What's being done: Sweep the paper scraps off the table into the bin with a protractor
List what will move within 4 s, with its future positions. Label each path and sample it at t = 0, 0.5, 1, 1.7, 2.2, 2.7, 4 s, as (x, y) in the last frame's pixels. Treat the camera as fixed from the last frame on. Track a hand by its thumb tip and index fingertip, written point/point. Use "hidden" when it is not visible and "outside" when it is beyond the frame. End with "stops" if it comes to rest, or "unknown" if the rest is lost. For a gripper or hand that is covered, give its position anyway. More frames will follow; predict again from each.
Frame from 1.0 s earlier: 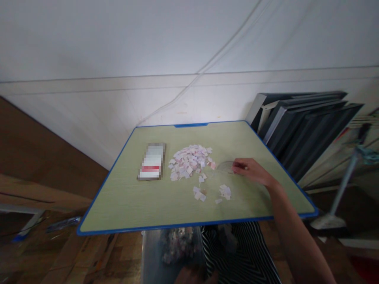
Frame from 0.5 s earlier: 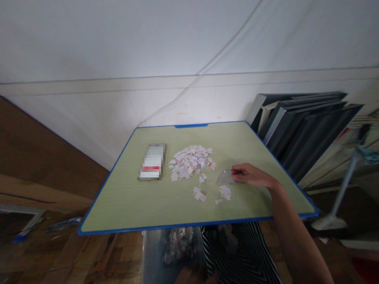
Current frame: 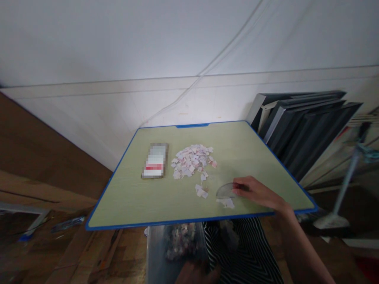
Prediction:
clear plastic protractor: (227, 190) (234, 203) (237, 211) (229, 205) (235, 218) (233, 194) (227, 189)
small clump of white paper scraps: (227, 203) (232, 212) (235, 218) hidden hidden hidden hidden
small clump of pinkish-white paper scraps: (201, 192) (201, 192) (201, 192) (201, 192) (201, 192) (201, 192) (210, 193)
right hand: (232, 189)/(240, 195) (239, 202)/(247, 210) (243, 213)/(248, 218) (238, 208)/(230, 206) (247, 222)/(238, 223) (244, 197)/(241, 200) (232, 194)/(233, 195)

